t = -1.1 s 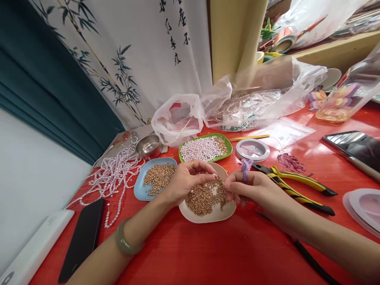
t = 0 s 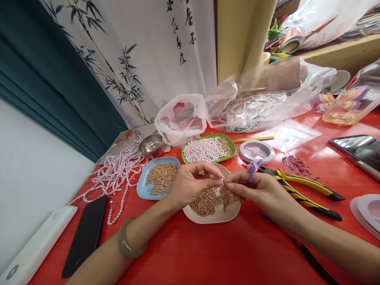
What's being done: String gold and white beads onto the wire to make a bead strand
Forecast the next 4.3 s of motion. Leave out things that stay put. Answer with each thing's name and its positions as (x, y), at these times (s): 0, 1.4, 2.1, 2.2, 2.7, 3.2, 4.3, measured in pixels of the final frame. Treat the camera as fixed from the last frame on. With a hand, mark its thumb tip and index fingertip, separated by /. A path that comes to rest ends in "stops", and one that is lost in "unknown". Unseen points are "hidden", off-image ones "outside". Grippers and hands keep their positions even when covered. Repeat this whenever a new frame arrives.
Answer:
left hand: (226, 184)/(222, 179) (227, 185)/(224, 180) (221, 177)/(223, 173) (222, 178)/(224, 174) (223, 180)/(225, 176) (225, 182)/(228, 180) (217, 194)/(223, 198)
right hand: (226, 186)/(225, 188) (225, 186)/(226, 191) (231, 189)/(232, 192) (232, 189)/(233, 194) (230, 189)/(232, 195) (230, 189)/(232, 194) (228, 182)/(226, 181)

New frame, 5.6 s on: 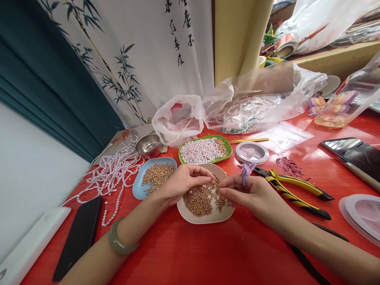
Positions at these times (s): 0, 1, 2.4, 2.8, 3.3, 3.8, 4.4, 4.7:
left hand: (213, 181)/(214, 179) (215, 178)/(216, 177) (217, 181)/(216, 174) (216, 180)/(214, 172) (216, 185)/(221, 176) (211, 177)/(212, 177) (213, 180)/(214, 181) (216, 177)/(216, 176)
right hand: (219, 191)/(219, 193) (220, 191)/(218, 191) (218, 190)/(218, 190) (219, 191)/(218, 190) (221, 190)/(216, 191) (221, 186)/(219, 185) (220, 187)/(221, 185) (218, 192)/(218, 190)

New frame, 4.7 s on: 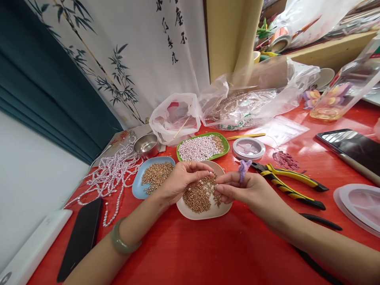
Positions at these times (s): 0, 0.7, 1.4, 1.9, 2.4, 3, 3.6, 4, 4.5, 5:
thin beading wire with beads: (215, 184) (215, 185) (217, 184) (217, 185) (216, 184) (216, 183) (217, 182) (220, 179) (218, 183) (218, 184)
left hand: (213, 174)/(213, 172) (213, 176)/(215, 174) (213, 177)/(214, 177) (213, 181)/(214, 179) (214, 185)/(214, 181) (215, 180)/(216, 180) (213, 177)/(218, 176) (218, 202)/(218, 200) (214, 176)/(214, 177) (216, 178)/(215, 178)
right hand: (215, 187)/(216, 186) (215, 187)/(216, 186) (216, 186)/(220, 182) (215, 186)/(221, 183) (215, 186)/(216, 186) (216, 186)/(216, 182) (215, 183)/(217, 188) (219, 179)/(221, 184) (217, 184)/(220, 191) (216, 190)/(221, 196)

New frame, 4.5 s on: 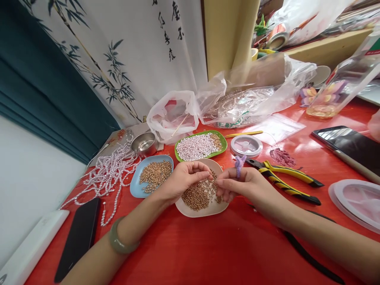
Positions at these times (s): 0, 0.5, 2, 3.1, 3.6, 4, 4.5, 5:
right hand: (215, 182)/(218, 188) (214, 187)/(219, 193) (214, 182)/(217, 189) (212, 183)/(214, 189) (212, 184)/(215, 191) (212, 185)/(215, 191) (214, 182)/(217, 178) (215, 176)/(217, 178)

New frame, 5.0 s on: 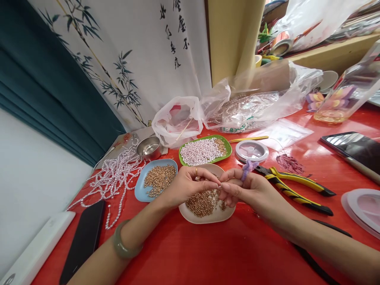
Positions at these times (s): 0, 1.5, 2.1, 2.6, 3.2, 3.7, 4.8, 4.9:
thin beading wire with beads: (221, 185) (224, 180) (221, 192) (220, 192) (219, 189) (221, 185) (220, 193) (219, 193)
left hand: (220, 186)/(221, 186) (219, 192)/(220, 194) (219, 181)/(219, 181) (219, 182)/(218, 182) (219, 186)/(217, 179) (203, 183)/(204, 182) (216, 183)/(219, 182) (217, 182)/(219, 182)
right hand: (220, 182)/(222, 184) (224, 180)/(224, 186) (219, 194)/(225, 203) (218, 194)/(226, 205) (218, 192)/(222, 202) (218, 191)/(223, 193) (216, 197)/(228, 207) (216, 198)/(228, 207)

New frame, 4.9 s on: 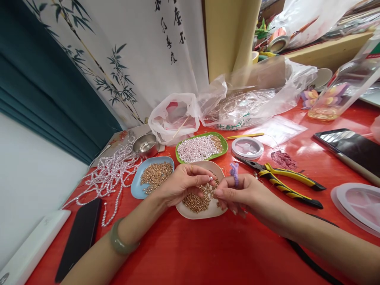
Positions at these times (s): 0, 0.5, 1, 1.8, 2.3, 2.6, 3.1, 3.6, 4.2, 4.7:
thin beading wire with beads: (214, 188) (215, 187) (214, 188) (215, 186) (216, 186) (216, 183) stops
right hand: (211, 194)/(223, 202) (214, 193)/(224, 200) (212, 194)/(224, 201) (214, 188)/(219, 196) (215, 188)/(219, 195) (216, 185)/(215, 187) (218, 183)/(218, 189) stops

